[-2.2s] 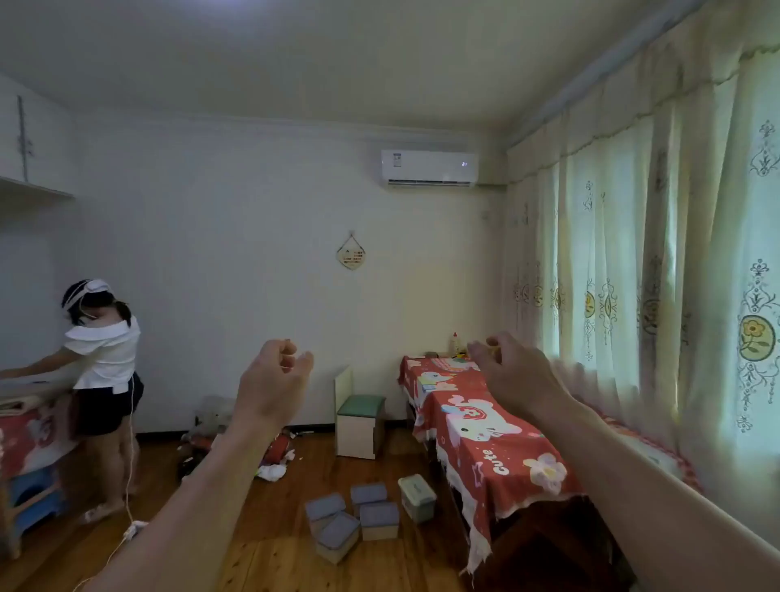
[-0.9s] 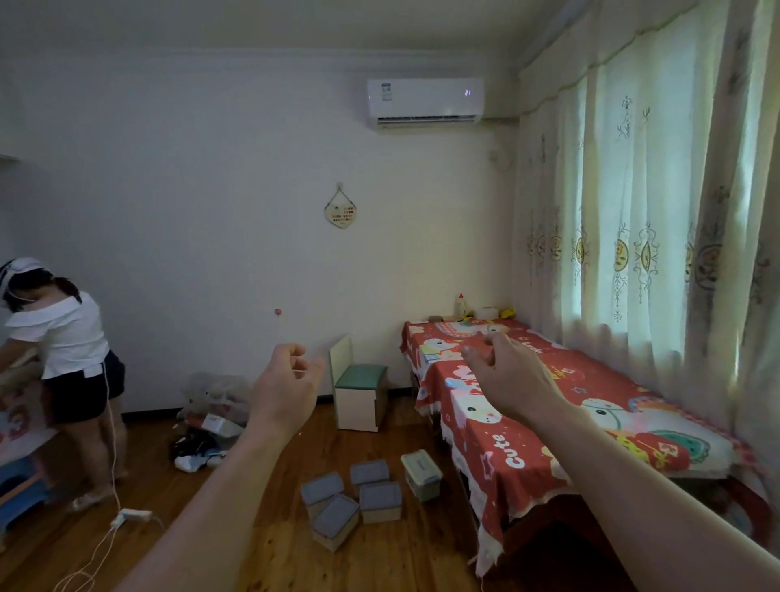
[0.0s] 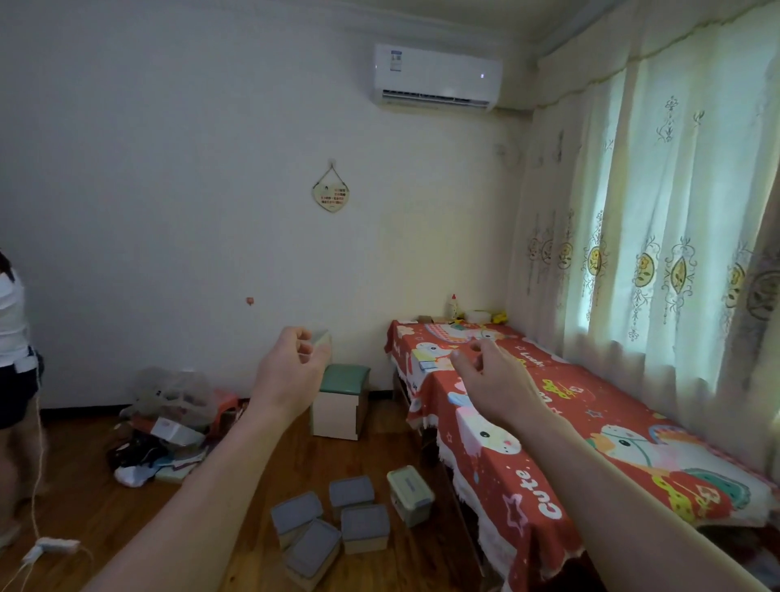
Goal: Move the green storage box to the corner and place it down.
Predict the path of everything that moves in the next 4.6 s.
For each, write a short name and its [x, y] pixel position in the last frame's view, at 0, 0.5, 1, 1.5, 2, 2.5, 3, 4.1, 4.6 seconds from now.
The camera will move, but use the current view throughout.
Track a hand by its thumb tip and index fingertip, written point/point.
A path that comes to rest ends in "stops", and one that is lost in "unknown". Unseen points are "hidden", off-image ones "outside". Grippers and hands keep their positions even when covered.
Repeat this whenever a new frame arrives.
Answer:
left hand: [324, 341]/[311, 330] [352, 347]/[343, 345] [407, 348]/[398, 345] [396, 353]/[390, 351] [361, 344]/[356, 344] [357, 347]/[352, 347] [383, 355]/[379, 356] [394, 402]/[391, 405] [394, 438]/[390, 440]
right hand: [455, 347]/[471, 340] [443, 353]/[458, 349] [469, 354]/[481, 353] [449, 355]/[459, 355] [410, 346]/[421, 347] [397, 346]/[408, 348] [414, 356]/[422, 359] [410, 407]/[418, 411] [413, 443]/[425, 452]

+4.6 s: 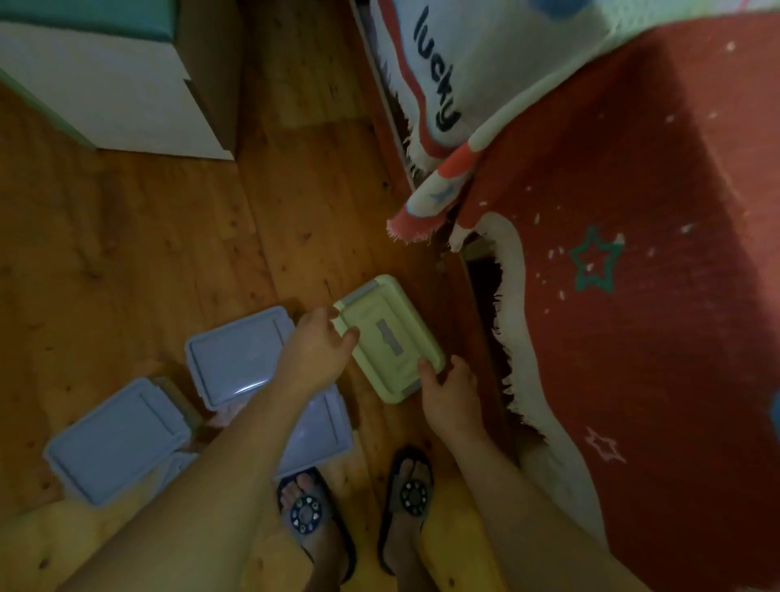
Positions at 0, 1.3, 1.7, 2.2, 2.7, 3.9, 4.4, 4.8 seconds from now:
green storage box: [389, 338] [389, 340] [362, 327] [287, 276] [127, 32] hidden hidden hidden
left hand: [354, 327]/[335, 314] [365, 312]/[344, 290] [317, 303]/[286, 303] [192, 258]/[147, 270] outside unknown
right hand: [425, 353]/[453, 349] [420, 366]/[431, 359] [418, 339]/[428, 320] [387, 251]/[402, 217] outside unknown

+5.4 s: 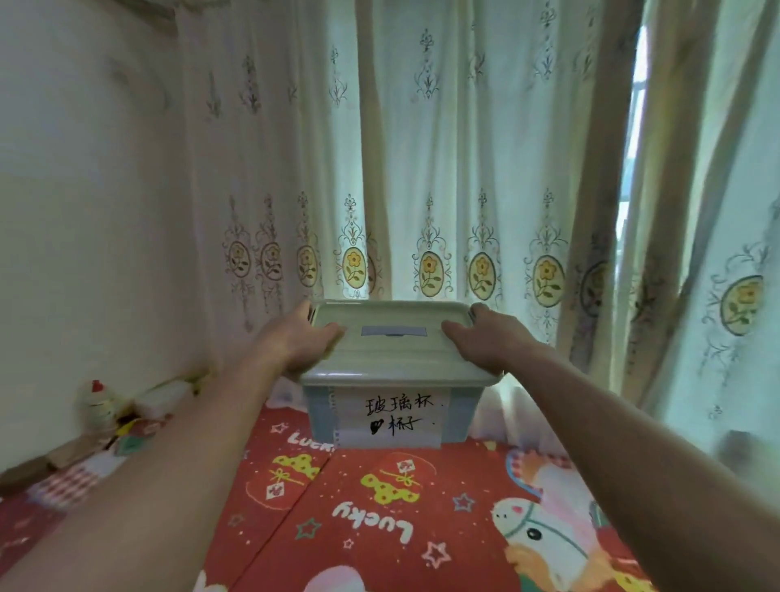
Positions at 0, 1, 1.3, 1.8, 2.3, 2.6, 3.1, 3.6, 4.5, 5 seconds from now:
green storage box: [394, 367] outside hidden hidden hidden hidden hidden outside outside outside
left hand: [343, 321]/[314, 307] outside outside unknown
right hand: [444, 317]/[470, 311] outside unknown

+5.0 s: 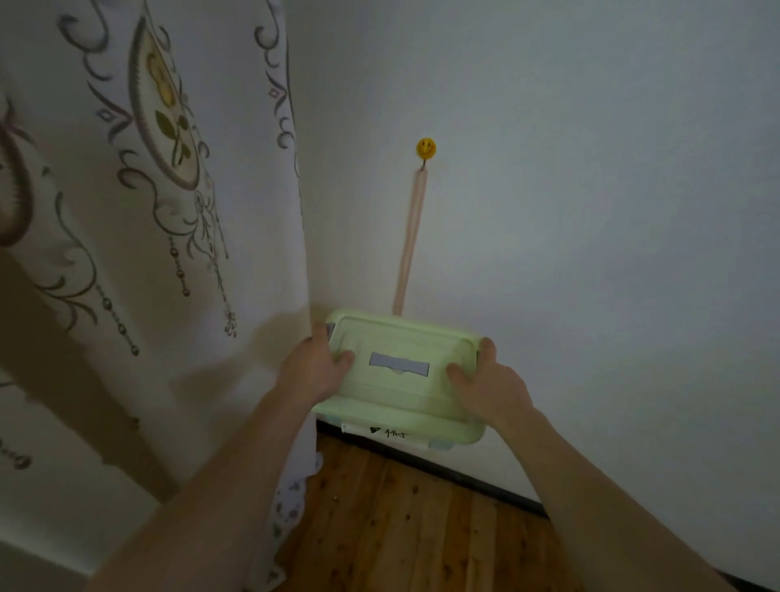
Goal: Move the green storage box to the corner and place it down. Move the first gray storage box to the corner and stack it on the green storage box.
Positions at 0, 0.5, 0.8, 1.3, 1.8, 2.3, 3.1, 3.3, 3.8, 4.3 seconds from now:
green storage box: [399, 375] [389, 371] [383, 392] [361, 434] [363, 464] [363, 469] [363, 466] [363, 466] stops
left hand: [351, 348]/[328, 327] [351, 364]/[334, 344] [350, 385]/[336, 364] [338, 425]/[328, 407] [343, 455]/[335, 437] [342, 460]/[334, 443] [342, 457]/[335, 439] [343, 457]/[336, 440] [348, 428]/[338, 414] [351, 366]/[340, 351]
right hand: [453, 362]/[484, 342] [429, 373]/[455, 353] [418, 397]/[440, 379] [390, 438]/[410, 421] [386, 468]/[404, 454] [383, 474]/[400, 461] [384, 471]/[401, 458] [384, 471]/[401, 458] [389, 441]/[404, 433] [395, 367]/[411, 358]

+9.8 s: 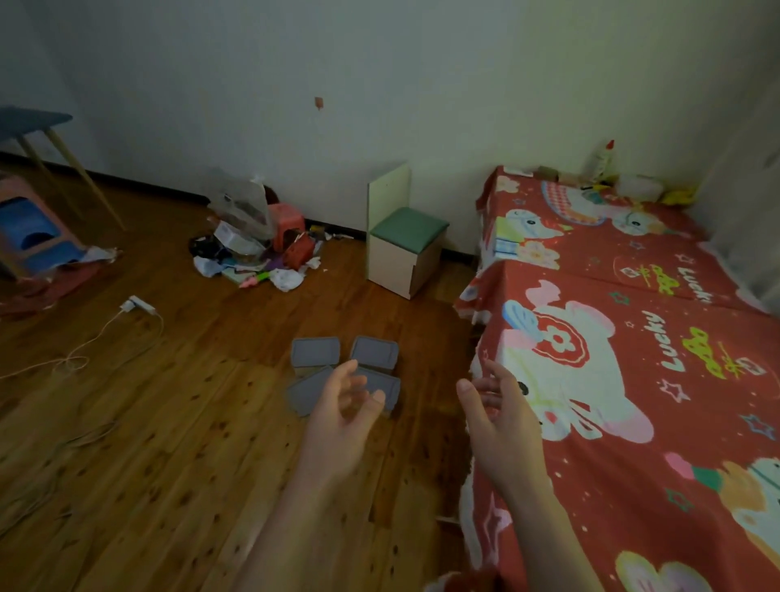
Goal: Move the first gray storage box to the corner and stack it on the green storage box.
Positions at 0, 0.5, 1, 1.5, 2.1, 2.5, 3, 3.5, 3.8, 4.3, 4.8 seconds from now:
gray storage box: [381, 389] [381, 389] [381, 389] [381, 389] [381, 389] [381, 389] [381, 389] [374, 388] [376, 388] [378, 355] [381, 294]
left hand: [380, 391]/[359, 358] [344, 332]/[333, 315] [369, 281]/[358, 270] [378, 277]/[369, 271] [360, 309]/[351, 305] [357, 331]/[349, 323] [362, 368]/[352, 354] [368, 381]/[358, 365] [368, 382]/[359, 366] [368, 350]/[356, 332] [369, 285]/[356, 273]
right hand: [466, 379]/[485, 354] [418, 329]/[442, 316] [420, 277]/[436, 273] [418, 268]/[431, 267] [394, 303]/[408, 303] [388, 335]/[404, 335] [385, 371]/[404, 368] [380, 384]/[400, 379] [382, 385]/[402, 378] [388, 349]/[406, 341] [393, 289]/[412, 281]

